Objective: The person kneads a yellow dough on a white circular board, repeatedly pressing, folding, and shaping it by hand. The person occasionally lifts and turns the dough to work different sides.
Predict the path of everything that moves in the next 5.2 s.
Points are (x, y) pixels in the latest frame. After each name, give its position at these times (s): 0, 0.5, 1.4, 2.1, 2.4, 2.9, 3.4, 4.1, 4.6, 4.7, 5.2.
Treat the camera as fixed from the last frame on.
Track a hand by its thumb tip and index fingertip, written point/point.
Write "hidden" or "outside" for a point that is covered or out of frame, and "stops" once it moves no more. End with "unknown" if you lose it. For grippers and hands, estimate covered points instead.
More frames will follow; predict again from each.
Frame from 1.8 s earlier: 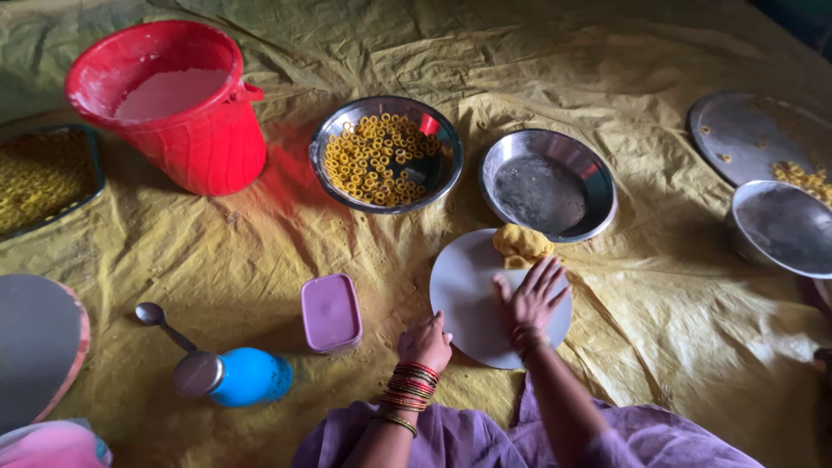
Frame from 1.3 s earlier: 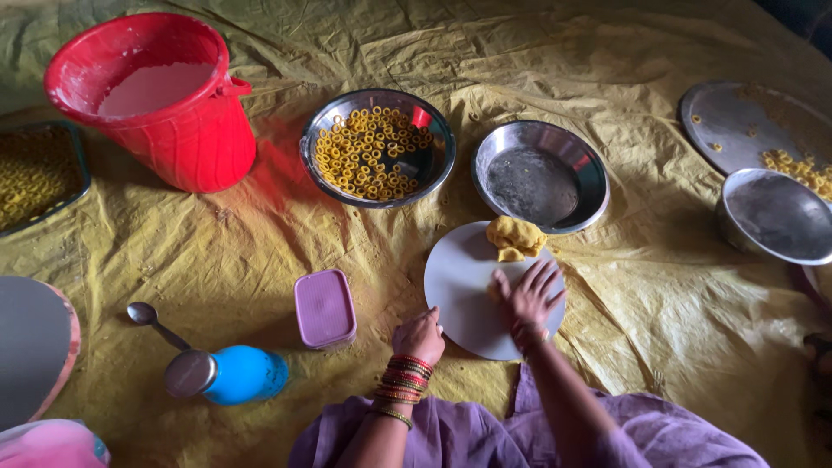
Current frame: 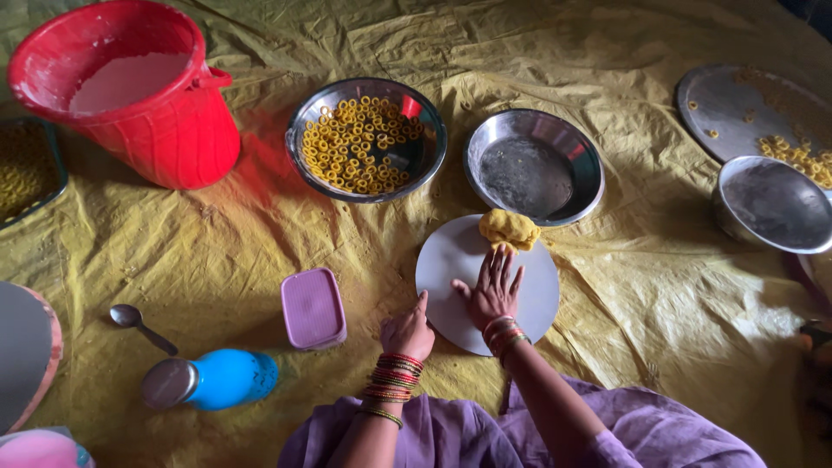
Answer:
small rolled piece of yellow dough: hidden hidden hidden (463, 310) (476, 341) (479, 345) (483, 294) (509, 308) (473, 296) (510, 323) (513, 302)
left hand: (423, 328)/(422, 291) (429, 330)/(423, 289) (433, 336)/(427, 290) (427, 321)/(417, 287) (427, 321)/(421, 286) (425, 314)/(413, 278) (426, 311)/(414, 279) (428, 311)/(418, 277) (429, 307)/(413, 272) stops
right hand: (451, 284)/(491, 252) (439, 304)/(471, 269) (435, 289)/(475, 252) (447, 313)/(490, 278) (442, 371)/(481, 327) (450, 376)/(492, 330) (462, 291)/(502, 257) (447, 322)/(481, 279) (456, 294)/(484, 259) (440, 330)/(475, 284) (439, 291)/(477, 254)

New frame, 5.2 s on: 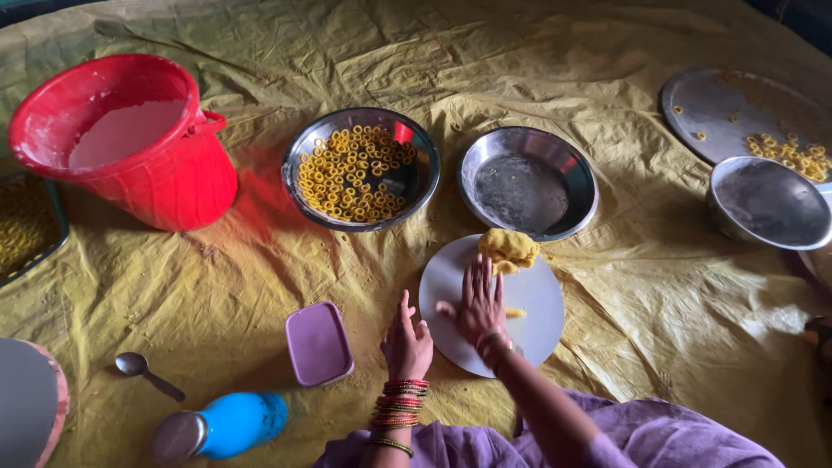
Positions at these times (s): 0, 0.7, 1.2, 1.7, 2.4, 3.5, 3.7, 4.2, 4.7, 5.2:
small rolled piece of yellow dough: (511, 313) (516, 326) (505, 322) (494, 317) (501, 314) (514, 330) (501, 355) (514, 337) (540, 328) (508, 320)
left hand: (423, 325)/(403, 290) (423, 323)/(406, 292) (423, 324)/(406, 293) (425, 325)/(408, 295) (435, 324)/(420, 298) (438, 312)/(415, 295) (438, 311)/(417, 295) stops
right hand: (436, 308)/(471, 267) (448, 331)/(484, 288) (477, 290)/(520, 264) (482, 332)/(519, 298) (489, 327)/(528, 295) (440, 330)/(471, 284) (433, 400)/(465, 339) (438, 350)/(470, 303) (471, 301)/(513, 271) (481, 325)/(520, 292)

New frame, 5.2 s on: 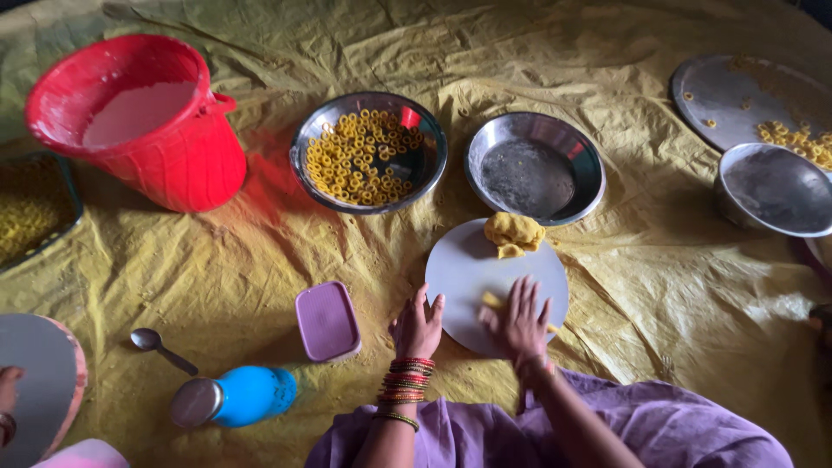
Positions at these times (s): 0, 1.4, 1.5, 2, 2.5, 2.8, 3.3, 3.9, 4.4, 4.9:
small rolled piece of yellow dough: (510, 308) (492, 342) (488, 345) (505, 349) (491, 339) (499, 329) (511, 314) stops
left hand: (442, 299)/(424, 286) (447, 314)/(437, 297) (463, 327)/(457, 303) (497, 352)/(507, 331) (462, 310)/(463, 311) (417, 286)/(428, 284) (453, 301)/(459, 305) (449, 301)/(450, 293) stops
right hand: (482, 313)/(522, 281) (498, 359)/(506, 339) (500, 355)/(505, 346) (511, 336)/(499, 332) (494, 338)/(487, 330) (522, 303)/(523, 285) (467, 328)/(471, 300) (519, 232)/(511, 219) (520, 259)/(512, 231) (512, 151)/(527, 136)

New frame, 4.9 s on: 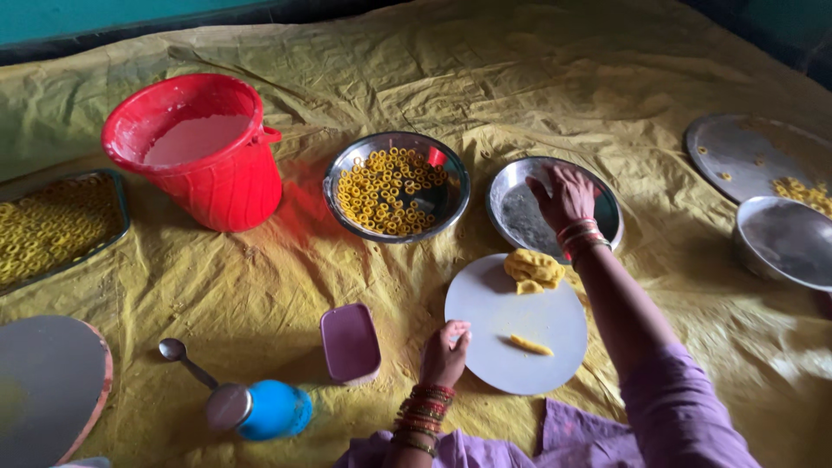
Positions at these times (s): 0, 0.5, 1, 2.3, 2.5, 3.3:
small rolled piece of yellow dough: (529, 346) (529, 346) (529, 346) (492, 362) (501, 355) (536, 324)
large lump of yellow dough: (534, 269) (534, 269) (534, 269) (534, 269) (534, 269) (534, 243)
right hand: (531, 184)/(546, 171) (488, 244)/(520, 215) (499, 229)/(521, 210) (469, 372)/(514, 339) (488, 337)/(533, 307) (529, 255)/(542, 236)

